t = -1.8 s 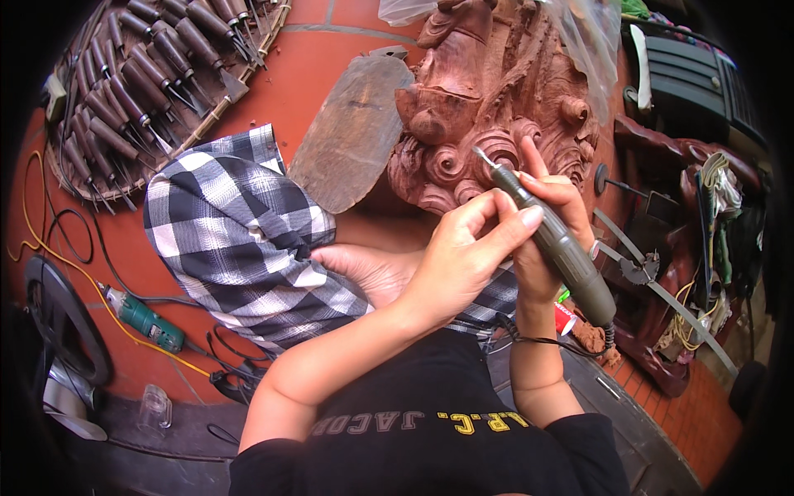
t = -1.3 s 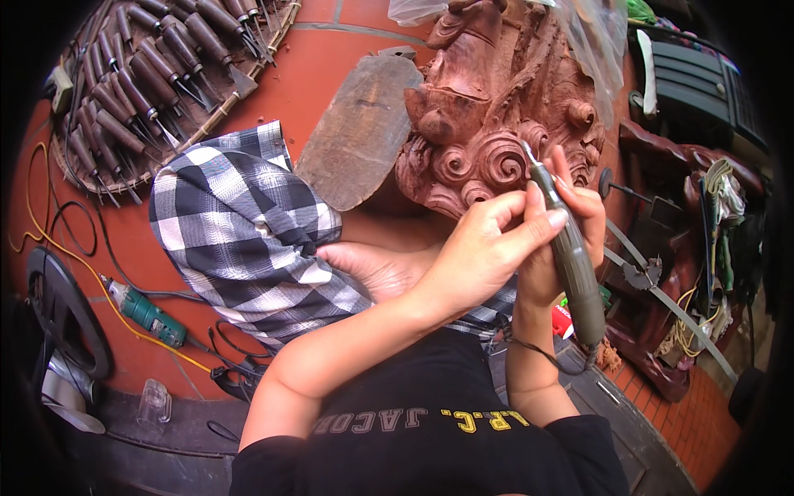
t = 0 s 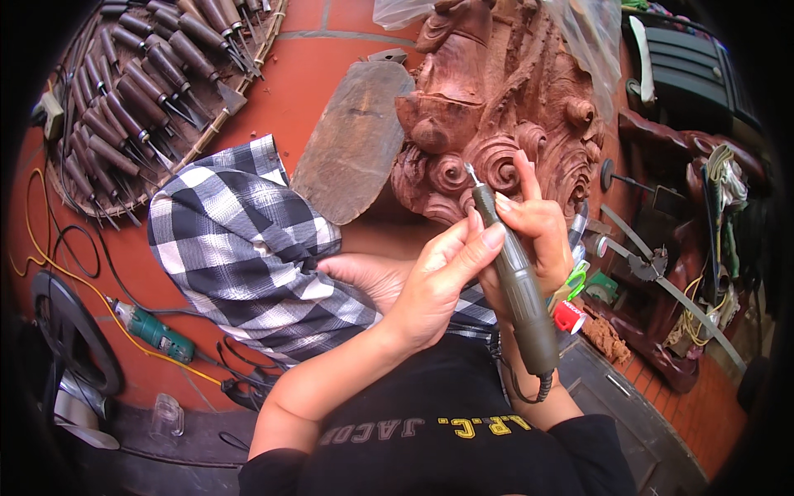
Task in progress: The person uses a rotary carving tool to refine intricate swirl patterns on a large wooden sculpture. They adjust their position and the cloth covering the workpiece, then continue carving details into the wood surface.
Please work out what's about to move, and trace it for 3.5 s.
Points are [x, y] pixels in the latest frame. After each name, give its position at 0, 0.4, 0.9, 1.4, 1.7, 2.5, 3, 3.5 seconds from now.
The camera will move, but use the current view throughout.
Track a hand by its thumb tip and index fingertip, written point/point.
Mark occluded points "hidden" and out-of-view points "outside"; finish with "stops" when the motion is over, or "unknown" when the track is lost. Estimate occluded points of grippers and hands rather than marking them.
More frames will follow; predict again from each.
olive-green rotary carving tool: [514, 275] [533, 311] [516, 342] [496, 345] [493, 345] [409, 280] [422, 284] [531, 316]
left hand: [494, 232]/[512, 221] [522, 283]/[528, 263] [507, 323]/[512, 310] [482, 331]/[486, 313] [480, 325]/[483, 313] [403, 272]/[406, 255] [411, 273]/[420, 254] [519, 297]/[531, 287]
right hand: [473, 216]/[497, 206] [494, 266]/[518, 251] [474, 315]/[500, 299] [453, 323]/[485, 306] [452, 327]/[480, 305] [538, 305]/[540, 308] [542, 283]/[549, 276] [486, 340]/[531, 275]

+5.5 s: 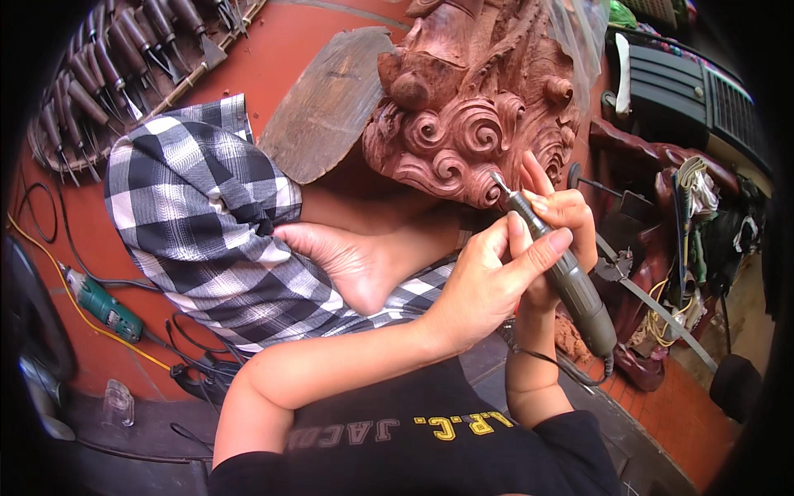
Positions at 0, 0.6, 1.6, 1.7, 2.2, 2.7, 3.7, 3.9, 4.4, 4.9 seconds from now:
olive-green rotary carving tool: [561, 270] [518, 252] [495, 295] [494, 296] [480, 297] [453, 307] [400, 291] [434, 314] [450, 330] [426, 310]
left hand: [557, 234]/[555, 218] [491, 186]/[515, 173] [500, 251]/[489, 255] [492, 259]/[482, 255] [472, 287]/[461, 257] [440, 295]/[433, 275] [364, 266]/[370, 238] [412, 289]/[414, 264] [451, 305]/[440, 280] [419, 282]/[410, 262]
right hand: [513, 210]/[535, 210] [476, 176]/[495, 182] [470, 231]/[488, 229] [468, 238]/[484, 233] [450, 301]/[475, 264] [457, 291]/[480, 271] [506, 273]/[510, 274] [518, 264]/[523, 263] [509, 275]/[514, 277] [488, 288]/[480, 300]

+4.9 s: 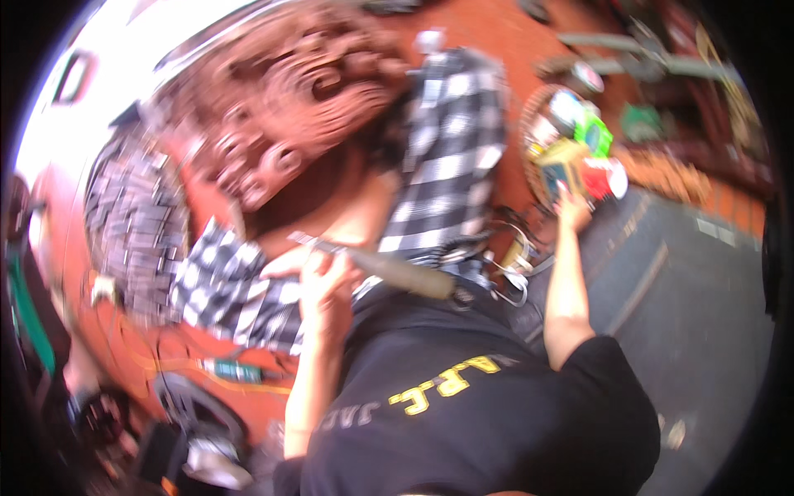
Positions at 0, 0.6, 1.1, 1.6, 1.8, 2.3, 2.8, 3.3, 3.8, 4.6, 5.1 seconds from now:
olive-green rotary carving tool: [387, 269] [393, 233] [632, 139] [550, 99] [511, 112] [329, 257] [317, 252] [320, 265] [225, 274] [220, 228] [200, 230]
left hand: [344, 255]/[345, 241] [400, 245]/[393, 228] [195, 253]/[185, 246] [191, 260]/[187, 258] [226, 231]/[233, 225] [285, 231]/[302, 217] [276, 231]/[298, 218] [278, 220]/[311, 218] [262, 217]/[235, 200] [258, 178]/[237, 163] [248, 166]/[210, 130]
right hand: [562, 183]/[566, 200] [423, 250]/[398, 204] [616, 140]/[609, 128] [555, 80]/[537, 76] [518, 106]/[491, 76] [508, 167]/[510, 176] [561, 190]/[559, 205] [341, 277]/[312, 262] [212, 312]/[207, 296] [194, 250]/[198, 231] unknown

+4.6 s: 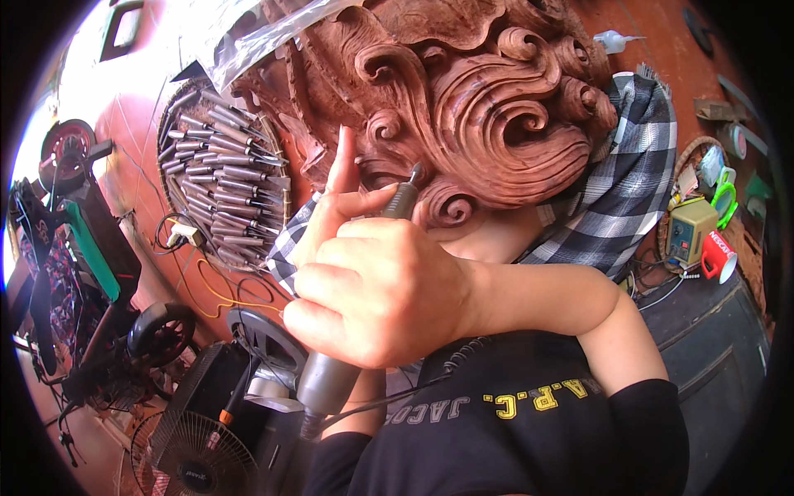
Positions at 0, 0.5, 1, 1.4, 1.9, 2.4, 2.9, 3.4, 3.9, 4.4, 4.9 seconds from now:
olive-green rotary carving tool: [359, 295] [328, 285] [362, 292] [342, 283] [320, 279] [335, 281] [338, 286] [329, 280] [335, 287] [330, 285] [338, 290]
left hand: [403, 217]/[371, 183] [389, 195]/[329, 136] [405, 197]/[360, 147] [404, 197]/[363, 161] [384, 180]/[345, 146] [396, 192]/[355, 149] [402, 206]/[365, 162] [391, 191]/[352, 144] [394, 192]/[355, 136] [399, 188]/[367, 151] [403, 198]/[372, 171]

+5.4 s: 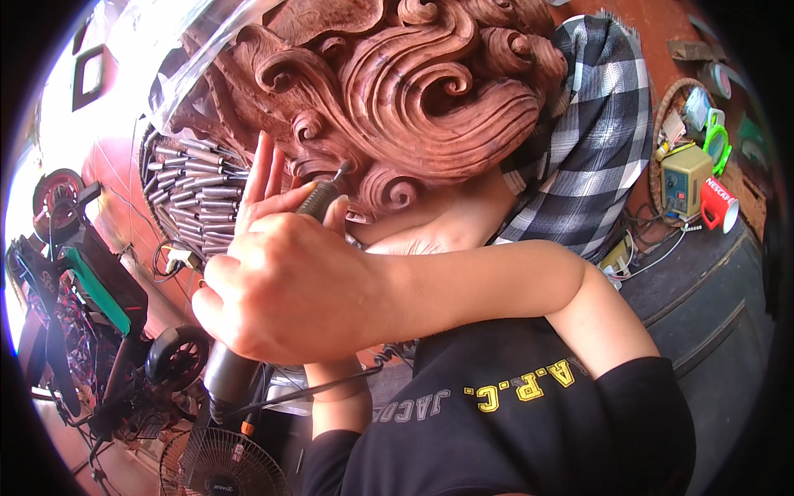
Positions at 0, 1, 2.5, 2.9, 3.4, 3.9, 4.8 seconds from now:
olive-green rotary carving tool: [270, 288] [254, 289] [374, 92] [435, 113] [414, 97] [473, 117] [445, 158]
left hand: [349, 192]/[313, 175] [341, 198]/[303, 185] [300, 142]/[360, 79] [344, 142]/[401, 97] [324, 138]/[382, 86] [371, 141]/[433, 99] [340, 154]/[388, 113]
right hand: [237, 315]/[251, 296] [222, 304]/[230, 283] [354, 128]/[322, 99] [397, 138]/[365, 107] [382, 124]/[347, 90] [431, 132]/[404, 93] [389, 159]/[350, 127]

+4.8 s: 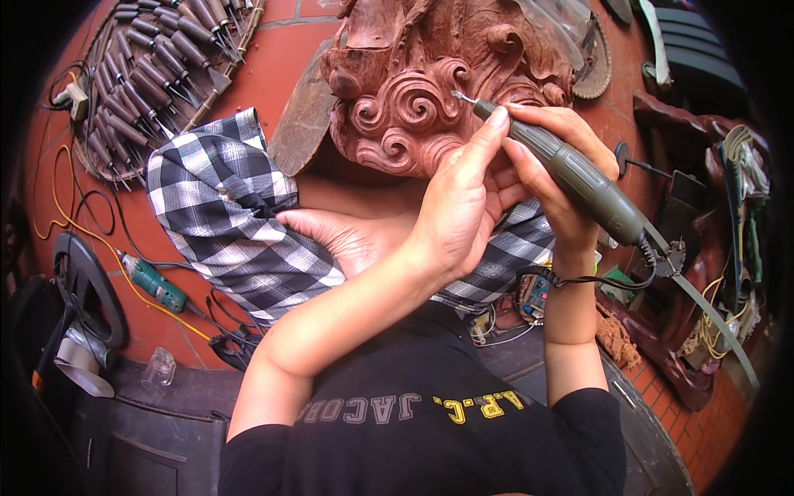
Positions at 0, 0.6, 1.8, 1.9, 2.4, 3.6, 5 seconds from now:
olive-green rotary carving tool: [562, 169] [559, 161] [540, 193] [534, 202] [517, 210] [545, 182] [476, 224]
left hand: [489, 111]/[528, 123] [487, 108]/[526, 123] [479, 131]/[512, 141] [473, 140]/[504, 149] [453, 142]/[485, 140] [471, 119]/[507, 133] [436, 148]/[467, 160]
right hand: [508, 143]/[517, 108] [507, 140]/[514, 105] [493, 165]/[508, 131] [487, 172]/[502, 139] [475, 173]/[493, 137] [493, 155]/[508, 116] [443, 188]/[474, 156]

